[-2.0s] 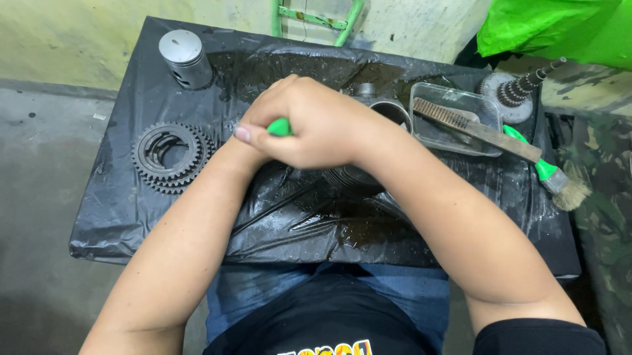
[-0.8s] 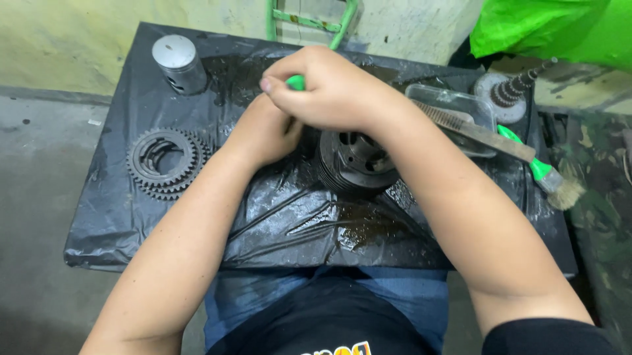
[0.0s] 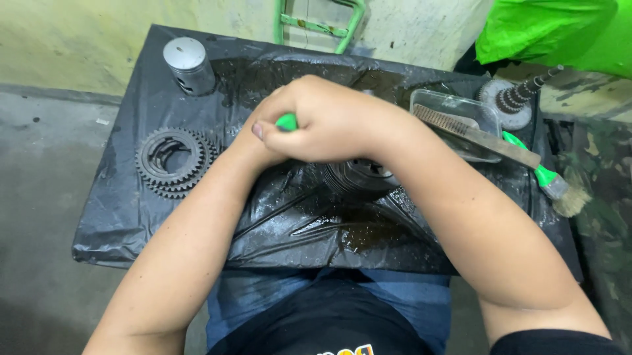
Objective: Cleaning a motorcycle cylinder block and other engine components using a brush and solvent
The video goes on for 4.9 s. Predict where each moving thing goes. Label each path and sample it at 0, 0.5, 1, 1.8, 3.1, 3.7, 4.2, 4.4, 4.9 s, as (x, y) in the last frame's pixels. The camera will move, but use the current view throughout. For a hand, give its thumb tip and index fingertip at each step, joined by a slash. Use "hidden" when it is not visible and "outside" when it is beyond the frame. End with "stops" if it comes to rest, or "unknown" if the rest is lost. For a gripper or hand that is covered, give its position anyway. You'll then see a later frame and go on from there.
green-handled paintbrush with blue tip: (287, 122) (301, 131) (362, 145) (351, 138) (307, 108) (301, 119) (288, 107) (306, 118) (310, 128)
left hand: (309, 114)/(312, 101) (310, 117)/(304, 107) (319, 120)/(320, 112) (326, 147)/(319, 122) (312, 127)/(303, 109) (305, 145)/(310, 105) (302, 129)/(301, 108) (302, 117)/(300, 103) (310, 127)/(312, 108)
right hand: (257, 130)/(250, 144) (268, 145)/(296, 160) (305, 143)/(335, 180) (296, 119)/(322, 157) (265, 109)/(299, 136) (267, 116)/(294, 133) (258, 108)/(272, 125) (256, 123)/(291, 151) (282, 129)/(295, 155)

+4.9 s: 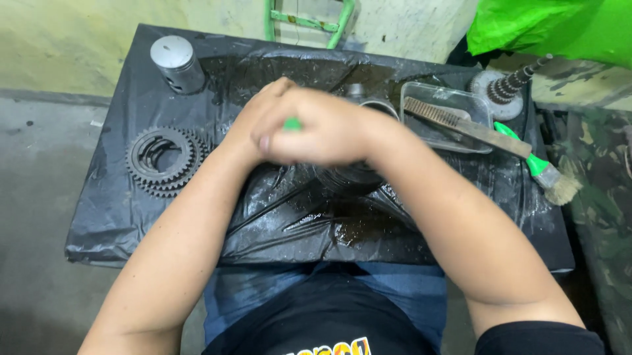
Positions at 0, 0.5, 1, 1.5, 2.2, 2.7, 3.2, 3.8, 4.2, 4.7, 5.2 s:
green-handled paintbrush with blue tip: (293, 125) (285, 146) (276, 121) (270, 103) (302, 49) (355, 73) (372, 48) (392, 76) (416, 83) (437, 87) (447, 86)
left hand: (300, 125)/(301, 106) (296, 114)/(301, 103) (300, 109)/(306, 97) (305, 117)/(313, 103) (299, 113)/(307, 106) (300, 111)/(311, 105) stops
right hand: (265, 127)/(280, 153) (269, 153)/(288, 166) (244, 127)/(248, 138) (253, 108)/(263, 122) (272, 44)/(300, 62) outside/(361, 28) outside/(364, 32) outside/(412, 30) outside/(449, 38) (520, 28)/(481, 56) (551, 32)/(498, 59)

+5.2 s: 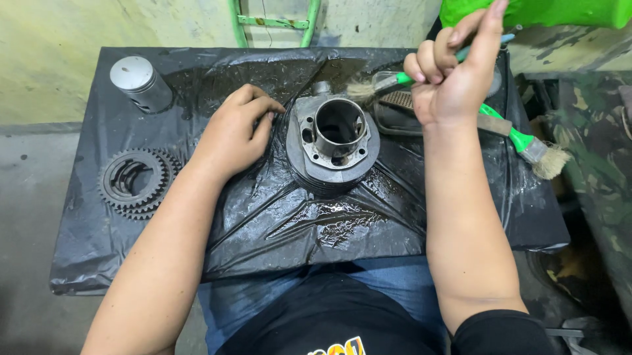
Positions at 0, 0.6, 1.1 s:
right hand: (501, 10)/(456, 43) (498, 13)/(457, 49) (481, 14)/(453, 50)

